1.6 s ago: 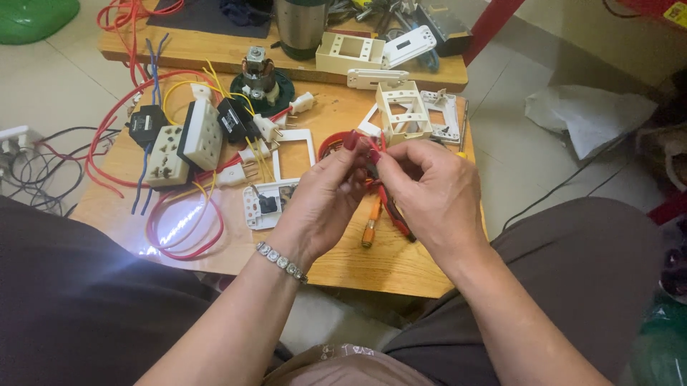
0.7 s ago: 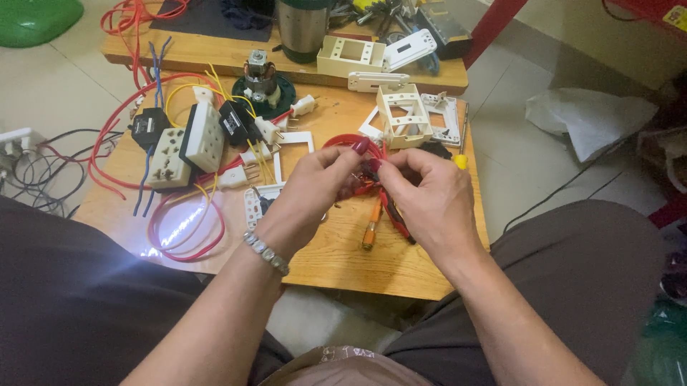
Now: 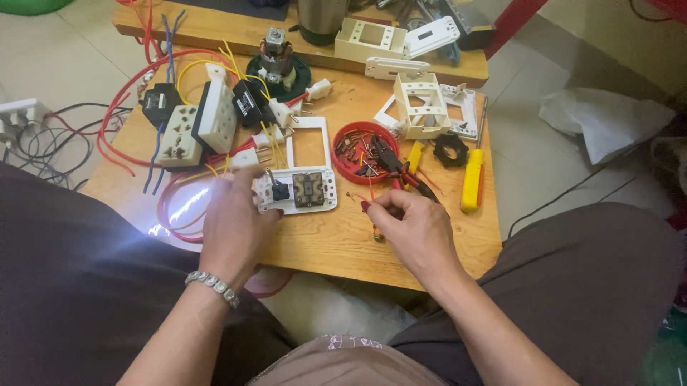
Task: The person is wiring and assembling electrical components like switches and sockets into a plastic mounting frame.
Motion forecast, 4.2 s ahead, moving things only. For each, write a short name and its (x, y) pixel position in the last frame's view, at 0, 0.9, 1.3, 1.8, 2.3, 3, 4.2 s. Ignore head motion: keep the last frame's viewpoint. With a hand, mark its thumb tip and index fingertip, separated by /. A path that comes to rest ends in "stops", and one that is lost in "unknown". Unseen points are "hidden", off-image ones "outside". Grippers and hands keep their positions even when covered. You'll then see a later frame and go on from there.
short red wire: (371, 197) (375, 201) (371, 182) (373, 178) (374, 182) (380, 188) (383, 236)
white socket plate with switch and wires: (297, 190) (300, 188) (330, 177) (343, 175) (345, 177) (347, 175) (308, 178)
left hand: (277, 214)/(261, 174) (305, 206)/(269, 184) (328, 191)/(314, 173) (348, 184)/(334, 164) (354, 188)/(335, 162) (357, 188)/(334, 159) (298, 196)/(291, 157)
right hand: (371, 212)/(371, 219) (371, 213)/(370, 217) (370, 190)/(369, 196) (369, 186)/(373, 196) (368, 188)/(375, 199) (366, 187)/(376, 203) (402, 208)/(413, 202)

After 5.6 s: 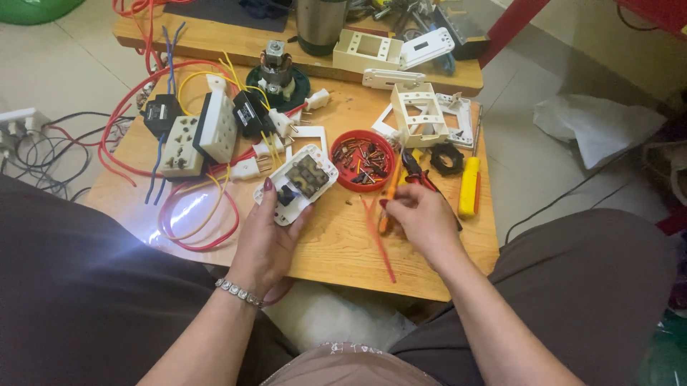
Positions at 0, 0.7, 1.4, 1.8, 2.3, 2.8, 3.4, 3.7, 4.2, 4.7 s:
white socket plate with switch and wires: (297, 184) (294, 181) (295, 180) (300, 178) (292, 182) (294, 177) (293, 174) (297, 173) (302, 182) (258, 173)
orange tester screwdriver: (390, 197) (358, 215) (372, 224) (375, 227) (367, 225) (366, 225) (352, 218) (355, 218) (386, 217) (391, 217)
left hand: (266, 177)/(287, 180) (281, 178)/(287, 174) (284, 179)/(291, 175) (290, 186)/(292, 177) (265, 173)/(284, 176) (280, 180)/(289, 181) (276, 179)/(283, 164) (284, 183)/(287, 163) (293, 199)/(301, 176) (222, 172)/(245, 170)
right hand: (388, 212)/(391, 199) (357, 226)/(356, 248) (355, 219)/(351, 233) (357, 218)/(354, 232) (350, 214)/(332, 226) (352, 214)/(348, 223) (341, 233)/(337, 226) (346, 234)/(338, 227) (375, 232)/(372, 221) (385, 230)/(395, 220)

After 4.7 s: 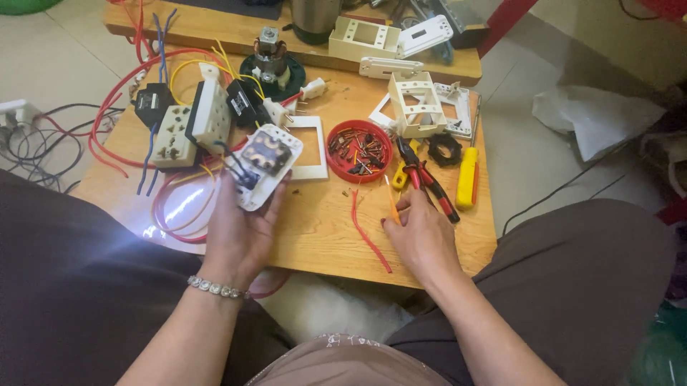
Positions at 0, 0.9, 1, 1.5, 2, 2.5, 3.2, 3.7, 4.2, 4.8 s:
short red wire: (366, 236) (366, 236) (366, 236) (366, 236) (366, 236) (366, 236) (367, 193) (324, 184) stops
white socket plate with switch and wires: (261, 165) (270, 167) (273, 166) (277, 168) (282, 170) (285, 172) (287, 171) (294, 171) stops
orange tester screwdriver: (394, 207) (370, 174) (371, 171) (369, 169) (372, 170) hidden hidden hidden hidden hidden
left hand: (225, 164)/(247, 162) (235, 170)/(259, 168) (239, 170)/(261, 169) (245, 171)/(265, 172) (250, 172)/(271, 175) (257, 177)/(272, 176) (256, 178)/(273, 176) (263, 171)/(277, 170) stops
right hand: (388, 224)/(398, 214) (365, 199)/(364, 193) (363, 200)/(363, 194) (368, 190)/(365, 183) (356, 203)/(354, 193) (379, 210)/(388, 215) (368, 206)/(373, 203) (331, 198)/(329, 188) stops

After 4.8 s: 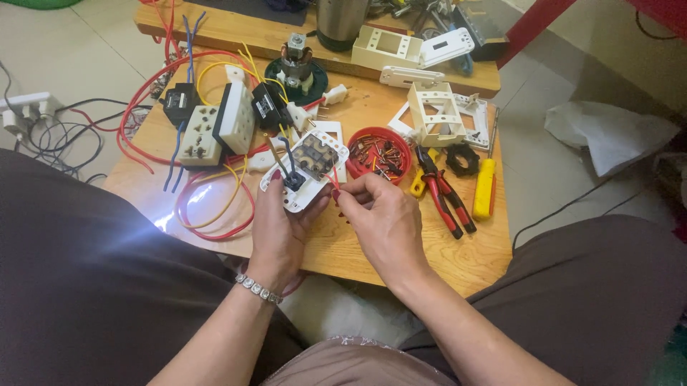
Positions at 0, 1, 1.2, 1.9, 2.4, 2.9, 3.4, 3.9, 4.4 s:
white socket plate with switch and wires: (305, 170) (317, 172) (320, 174) (316, 173) (316, 175) (318, 174) stops
left hand: (276, 172)/(284, 172) (290, 175)/(297, 164) (294, 177)/(301, 167) (289, 173)/(297, 164) (290, 175)/(299, 168) (292, 177)/(303, 169) (293, 174)/(301, 159) (298, 177)/(301, 156) (299, 175)/(302, 153)

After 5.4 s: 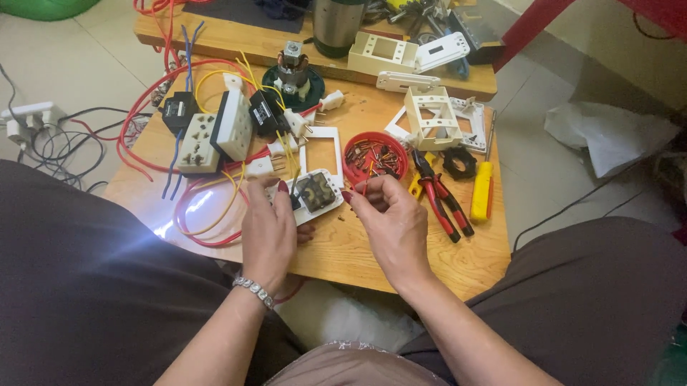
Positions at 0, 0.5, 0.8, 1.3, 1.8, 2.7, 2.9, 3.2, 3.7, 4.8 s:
short red wire: (363, 190) (361, 184) (362, 182) (369, 177) (374, 172) (377, 170) (377, 171) (374, 176) (382, 167) (356, 180)
white socket plate with switch and wires: (307, 196) (315, 215) stops
left hand: (280, 197)/(277, 184) (261, 187)/(257, 181) (346, 183)/(335, 165) (350, 181)/(347, 179) (378, 168)/(368, 192) (366, 165)/(369, 160) (361, 167)/(365, 173) (360, 179)/(362, 186) (366, 164)/(380, 151) (349, 174)/(349, 182)
right hand: (349, 198)/(354, 194) (355, 192)/(359, 188) (358, 191)/(358, 186) (363, 188)/(365, 177) (373, 179)/(374, 171) (374, 182)/(375, 174) (384, 183)/(384, 172) (385, 184)/(384, 175) (389, 178)/(388, 168) (361, 193)/(361, 184)

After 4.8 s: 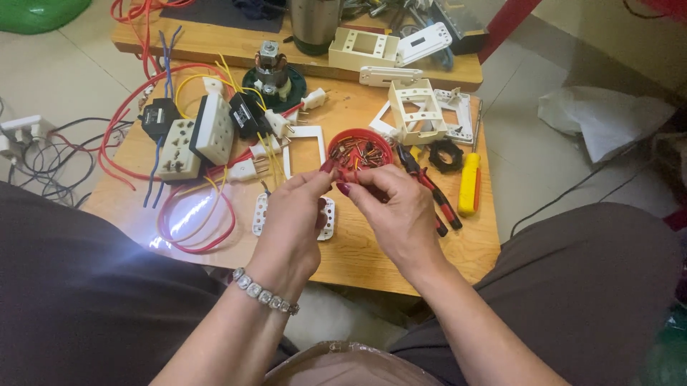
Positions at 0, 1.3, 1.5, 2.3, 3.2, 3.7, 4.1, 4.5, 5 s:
short red wire: (342, 178) (351, 201) (365, 206) (357, 210) (360, 210) (362, 212) (358, 198) (368, 189) (372, 220)
left hand: (335, 172)/(335, 180) (321, 167)/(328, 170) (319, 166)/(330, 167) (323, 159)/(340, 156) (326, 166)/(338, 163) (330, 168)/(340, 165) (330, 168)/(345, 169) (265, 244)/(255, 235) (286, 224)/(281, 211)
right hand: (347, 191)/(347, 181) (341, 192)/(340, 183) (349, 184)/(349, 177) (343, 190)/(344, 185) (339, 192)/(340, 187) (339, 192)/(343, 187) (344, 188)/(349, 184) (362, 191)/(365, 187) (358, 206)/(356, 199)

